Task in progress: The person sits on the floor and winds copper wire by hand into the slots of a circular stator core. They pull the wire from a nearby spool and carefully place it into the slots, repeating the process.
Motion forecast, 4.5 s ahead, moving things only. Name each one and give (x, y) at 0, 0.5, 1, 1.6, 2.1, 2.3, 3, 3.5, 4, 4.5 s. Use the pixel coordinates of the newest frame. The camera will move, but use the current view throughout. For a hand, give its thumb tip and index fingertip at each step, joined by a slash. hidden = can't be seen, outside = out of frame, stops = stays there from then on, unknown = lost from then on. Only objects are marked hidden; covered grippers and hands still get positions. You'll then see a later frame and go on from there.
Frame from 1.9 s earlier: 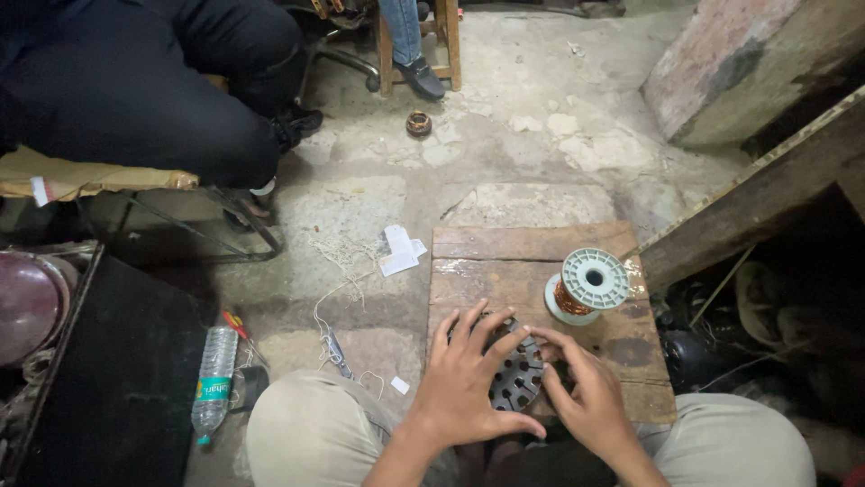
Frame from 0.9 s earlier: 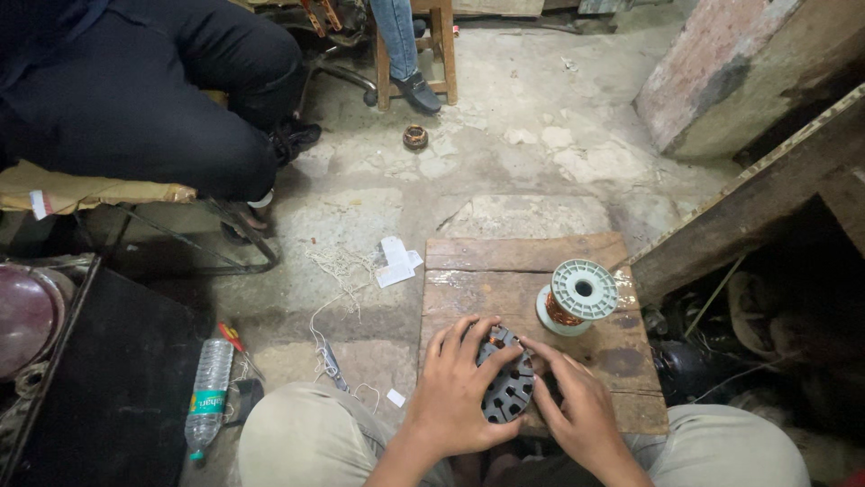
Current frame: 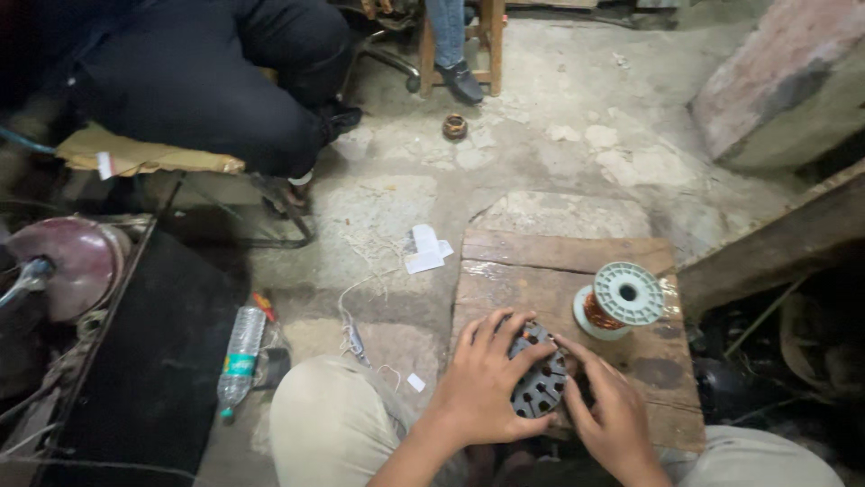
round slotted stator core: (528, 372) (517, 365) (510, 373) (508, 367) (521, 371) stops
left hand: (549, 421)/(549, 348) (339, 255)/(357, 231) (301, 164)/(265, 156) (505, 308)/(491, 272) (551, 400)/(536, 341) (552, 410)/(538, 346) (557, 429)/(546, 357) (545, 419)/(555, 354) stops

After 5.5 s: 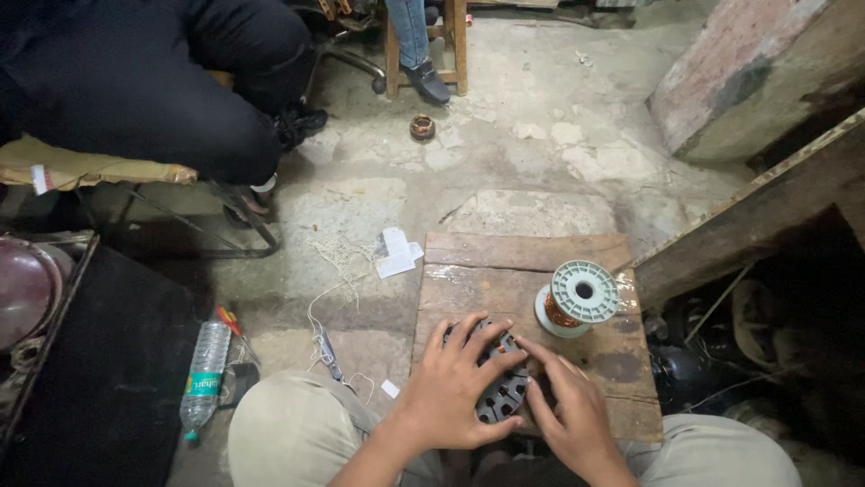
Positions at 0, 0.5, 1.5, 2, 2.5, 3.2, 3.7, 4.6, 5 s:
left hand: (518, 423)/(520, 353) (519, 424)/(523, 350) (518, 426)/(522, 351) (519, 426)/(523, 351) (520, 426)/(523, 351) (520, 425)/(524, 350) (519, 426)/(524, 351) (517, 423)/(522, 351) (516, 416)/(507, 339)
right hand: (529, 384)/(523, 337) (531, 383)/(527, 338) (531, 387)/(526, 340) (532, 387)/(528, 341) (531, 386)/(526, 338) (531, 386)/(525, 339) (534, 386)/(529, 342) (532, 383)/(530, 349) (534, 383)/(540, 380)

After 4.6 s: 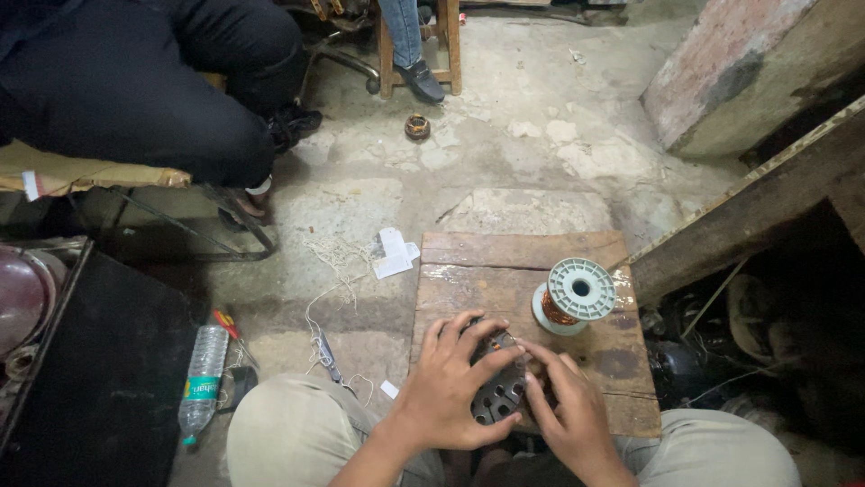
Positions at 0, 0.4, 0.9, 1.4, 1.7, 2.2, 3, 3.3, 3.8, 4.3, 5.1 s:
round slotted stator core: (492, 373) (489, 371) (487, 382) (494, 382) (487, 376) (487, 380) (491, 386) (491, 390) stops
left hand: (514, 419)/(517, 348) (512, 412)/(502, 335) (504, 427)/(500, 347) (508, 434)/(515, 363) (507, 417)/(495, 340) (508, 420)/(495, 342) (511, 427)/(495, 350) (509, 433)/(499, 358) stops
right hand: (529, 379)/(525, 346) (531, 379)/(537, 377) (544, 370)/(544, 365) (549, 368)/(547, 359) (548, 370)/(549, 336) (541, 380)/(541, 358) (525, 380)/(524, 365) stops

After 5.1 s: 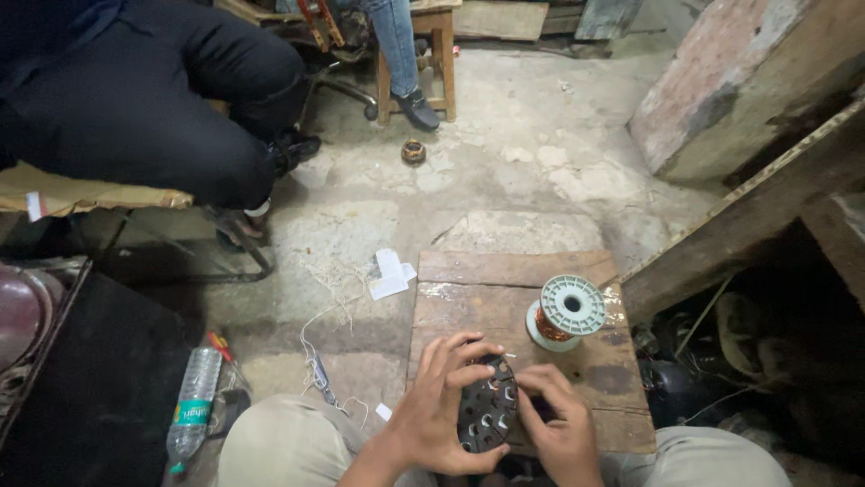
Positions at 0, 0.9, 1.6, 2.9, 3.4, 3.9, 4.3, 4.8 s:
round slotted stator core: (487, 405) (484, 403) (485, 399) (480, 396) (486, 395) (485, 392) (477, 383) (474, 385)
left hand: (504, 445)/(490, 368) (504, 447)/(490, 367) (505, 443)/(488, 363) (501, 436)/(475, 359) (506, 435)/(484, 362) (504, 432)/(483, 358) (500, 423)/(466, 339) (500, 426)/(464, 341)
right hand: (517, 391)/(515, 377) (517, 392)/(514, 376) (521, 395)/(519, 379) (513, 363)/(515, 351) (522, 368)/(520, 357) (507, 401)/(507, 388) (530, 405)/(536, 400) (538, 392)/(539, 390)

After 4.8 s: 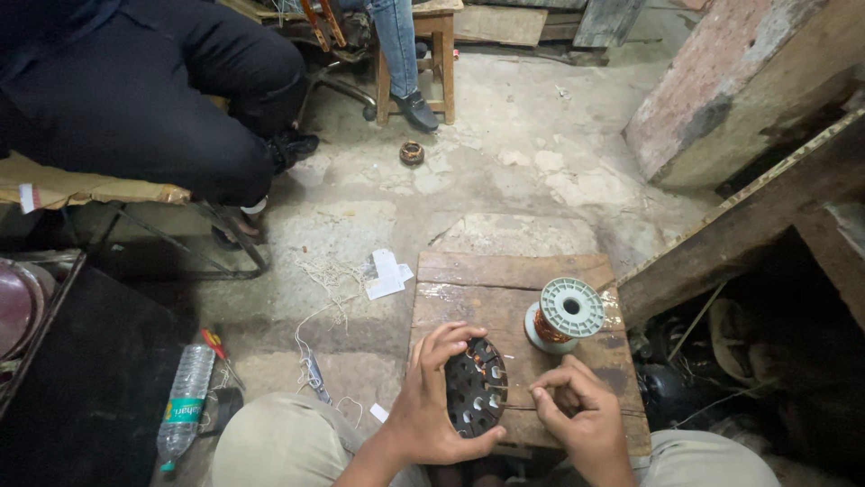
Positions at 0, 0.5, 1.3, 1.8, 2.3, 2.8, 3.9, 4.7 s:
left hand: (501, 429)/(466, 343) (502, 430)/(469, 347) (504, 432)/(472, 350) (507, 428)/(472, 348) (501, 422)/(479, 347) stops
right hand: (538, 397)/(538, 394) (524, 427)/(529, 422) (542, 408)/(529, 378) (520, 407)/(522, 390) (504, 421)/(506, 399) (516, 402)/(518, 384) (516, 409)/(524, 360) (506, 402)/(507, 381)

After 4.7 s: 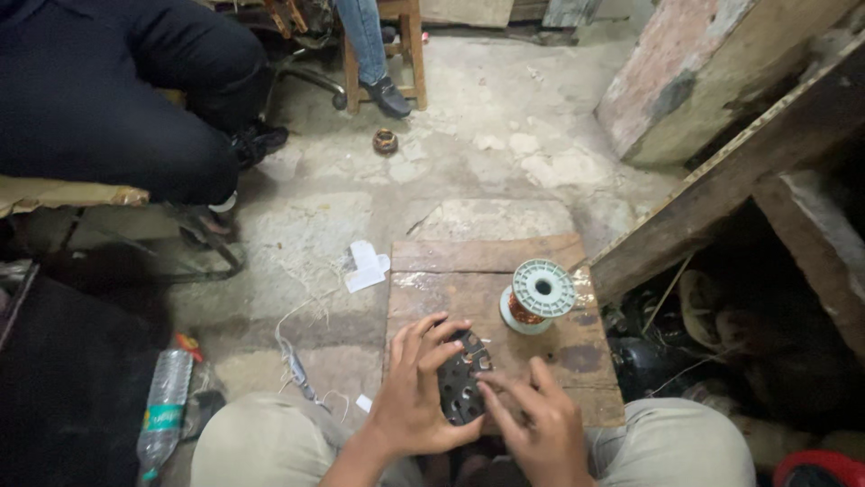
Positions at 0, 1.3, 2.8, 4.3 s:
round slotted stator core: (464, 379) (458, 376) (461, 398) (460, 396)
left hand: (485, 415)/(457, 342) (485, 410)/(448, 340) (480, 440)/(467, 368) (478, 437)/(465, 365)
right hand: (487, 392)/(488, 371) (505, 374)/(509, 365) (519, 365)/(524, 355) (502, 374)/(504, 361)

